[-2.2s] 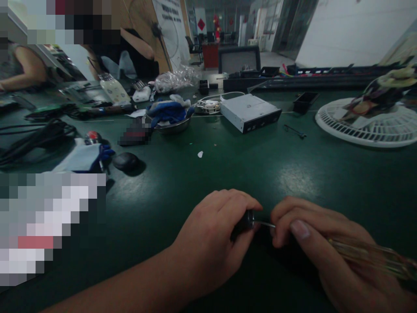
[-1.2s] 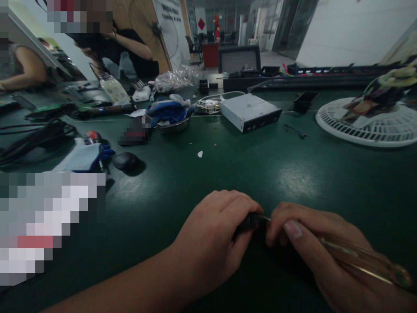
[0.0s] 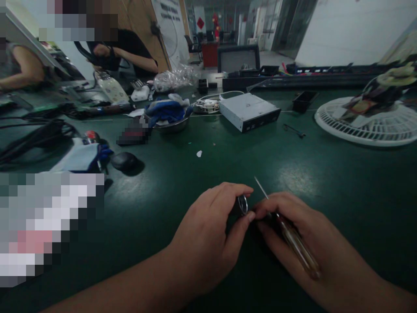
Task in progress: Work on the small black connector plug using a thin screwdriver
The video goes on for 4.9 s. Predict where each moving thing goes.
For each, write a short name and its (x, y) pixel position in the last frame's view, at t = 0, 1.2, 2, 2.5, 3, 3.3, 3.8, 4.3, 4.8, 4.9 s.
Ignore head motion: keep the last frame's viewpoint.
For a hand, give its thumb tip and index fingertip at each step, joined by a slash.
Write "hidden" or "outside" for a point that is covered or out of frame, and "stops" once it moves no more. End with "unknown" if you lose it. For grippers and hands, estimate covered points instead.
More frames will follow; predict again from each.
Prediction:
thin screwdriver with clear amber handle: (281, 223) (294, 221) (315, 223) (320, 236) (308, 239) (310, 235) (303, 226) (302, 223) stops
black cylindrical connector housing: (237, 209) (237, 212) (238, 220) (243, 222) (243, 224) (245, 228) (247, 229) (250, 231) (255, 236) (256, 237)
small round black connector insert: hidden hidden (264, 216) (263, 226) (258, 226) (259, 227) hidden hidden hidden hidden
left hand: (245, 213)/(254, 196) (248, 219)/(256, 205) (241, 221)/(251, 207) (253, 226)/(260, 211) (253, 232)/(258, 214) (251, 234)/(253, 223) (261, 238)/(257, 226) (265, 239)/(267, 225) (261, 248)/(273, 229) (260, 248)/(272, 231)
right hand: (268, 227)/(258, 224) (272, 231)/(275, 227) (264, 229)/(293, 229) (267, 235)/(303, 243) (267, 234)/(296, 248) (268, 232)/(299, 245) (267, 224)/(288, 233) (267, 222)/(289, 230) stops

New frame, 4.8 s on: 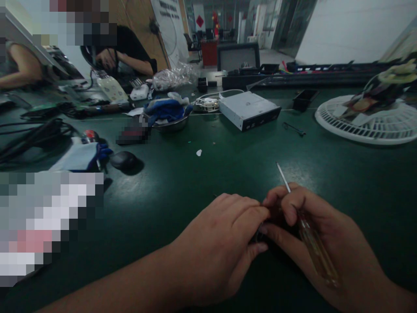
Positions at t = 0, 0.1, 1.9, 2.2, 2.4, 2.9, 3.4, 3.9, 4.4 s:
thin screwdriver with clear amber handle: (303, 223) (302, 223) hidden hidden hidden hidden outside (340, 202) (333, 197)
black cylindrical connector housing: (255, 236) (257, 237) (266, 205) (264, 205) (265, 205) (256, 213) (240, 198) (236, 190) (238, 188)
small round black connector insert: hidden hidden (272, 201) (269, 201) (271, 202) (263, 208) (255, 196) (246, 190) (251, 186)
left hand: (261, 248)/(273, 229) (260, 248)/(273, 230) (273, 208)/(277, 193) (270, 209)/(275, 194) (272, 209)/(275, 195) (264, 218)/(270, 194) (251, 203)/(256, 187) (246, 192)/(255, 180) (247, 192)/(257, 173)

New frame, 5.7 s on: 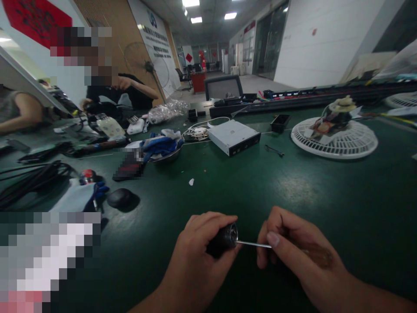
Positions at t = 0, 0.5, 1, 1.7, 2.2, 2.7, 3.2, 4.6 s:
thin screwdriver with clear amber handle: (284, 249) (285, 247) (283, 246) (284, 248) (297, 233) (268, 234) (267, 236) (287, 235)
small round black connector insert: (233, 235) (233, 234) (233, 231) (232, 233) (247, 230) (248, 237) (252, 247) (246, 238)
left hand: (231, 241)/(240, 220) (231, 243)/(240, 223) (230, 238)/(239, 218) (226, 237)/(239, 217) (222, 232)/(234, 212) (224, 236)/(234, 214) (225, 237)/(237, 215) (233, 244)/(244, 222)
right hand: (262, 230)/(266, 252) (263, 227)/(269, 249) (263, 231)/(265, 252) (265, 234)/(266, 255) (279, 218)/(271, 237) (255, 245)/(258, 246) (256, 255)/(260, 248) (255, 240)/(279, 244)

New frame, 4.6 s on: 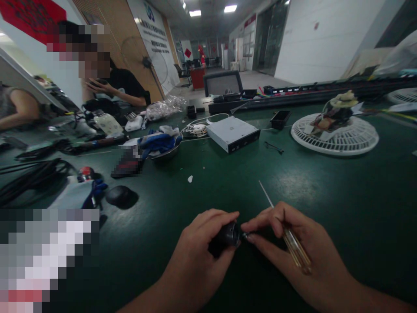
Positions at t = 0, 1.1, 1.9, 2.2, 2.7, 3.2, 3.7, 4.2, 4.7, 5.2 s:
thin screwdriver with clear amber handle: (285, 231) (278, 228) (277, 225) (280, 223) (288, 257) (284, 256) (281, 249) (281, 250) (283, 260) (283, 252)
black cylindrical connector housing: (227, 237) (237, 253) (239, 259) (238, 250) (216, 231) (219, 235) (219, 235) (219, 233) (219, 236) (219, 236)
small round black connector insert: (244, 235) (246, 252) (246, 248) (246, 247) (226, 227) (229, 232) stops
left hand: (231, 241)/(243, 218) (244, 265)/(258, 244) (244, 269)/(262, 246) (242, 255)/(254, 235) (223, 233)/(226, 218) (225, 235)/(230, 223) (226, 235)/(231, 224) (226, 235)/(229, 223) (226, 236)/(232, 224) (226, 237)/(231, 226)
right hand: (253, 237)/(277, 240) (253, 250)/(269, 240) (252, 250)/(269, 239) (260, 231)/(262, 233) (297, 251)/(264, 271) (284, 252)/(265, 275) (279, 240)/(263, 266) (280, 241)/(265, 268) (282, 252)/(266, 280) (282, 245)/(272, 275)

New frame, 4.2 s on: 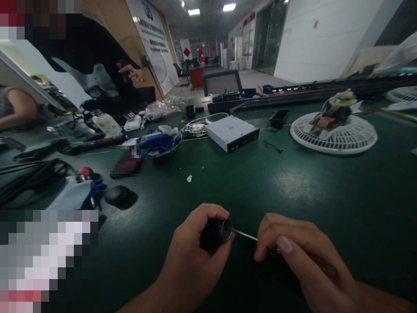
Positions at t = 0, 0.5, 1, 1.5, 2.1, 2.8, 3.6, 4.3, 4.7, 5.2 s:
thin screwdriver with clear amber handle: (279, 249) (281, 258) (281, 251) (281, 261) (281, 249) (280, 250) (284, 258) (281, 254) (282, 261) (281, 258)
right hand: (277, 240)/(263, 267) (279, 251)/(263, 279) (279, 243)/(270, 274) (273, 252)/(267, 281) (274, 238)/(272, 273) (275, 242)/(274, 276) (274, 248)/(276, 285) (276, 249)/(273, 282) (272, 246)/(271, 283) (274, 244)/(269, 277)

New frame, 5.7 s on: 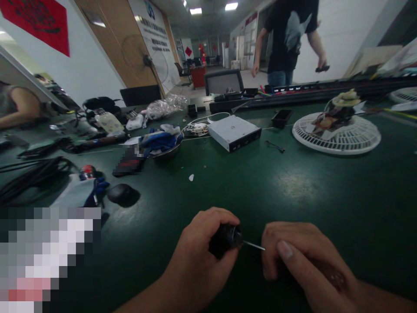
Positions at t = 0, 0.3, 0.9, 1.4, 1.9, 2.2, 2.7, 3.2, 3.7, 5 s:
thin screwdriver with clear amber handle: (287, 259) (285, 247) (290, 263) (290, 255) (295, 228) (265, 228) (277, 230) (280, 242) (284, 238) (292, 255)
black cylindrical connector housing: (225, 238) (225, 236) (226, 240) (225, 237) (221, 233) (221, 232) (222, 232) (230, 247) (232, 247) (218, 228)
small round black connector insert: (238, 237) (237, 233) (237, 236) (241, 235) (259, 234) (257, 232) (253, 229) (244, 245) (247, 245) (227, 224)
left hand: (230, 241)/(239, 227) (230, 239)/(238, 225) (230, 242)/(240, 231) (229, 241)/(240, 227) (229, 235)/(234, 220) (227, 234)/(232, 220) (227, 236)/(234, 223) (237, 249)/(246, 237) (244, 255)/(251, 239) (226, 232)/(229, 216)
right hand: (277, 245)/(276, 281) (277, 236)/(269, 268) (275, 250)/(281, 286) (276, 244)/(279, 276) (279, 225)/(276, 241) (261, 236)/(256, 235) (260, 240)/(266, 244) (254, 249)/(268, 257) (256, 243)/(268, 248) (316, 259)/(281, 268)

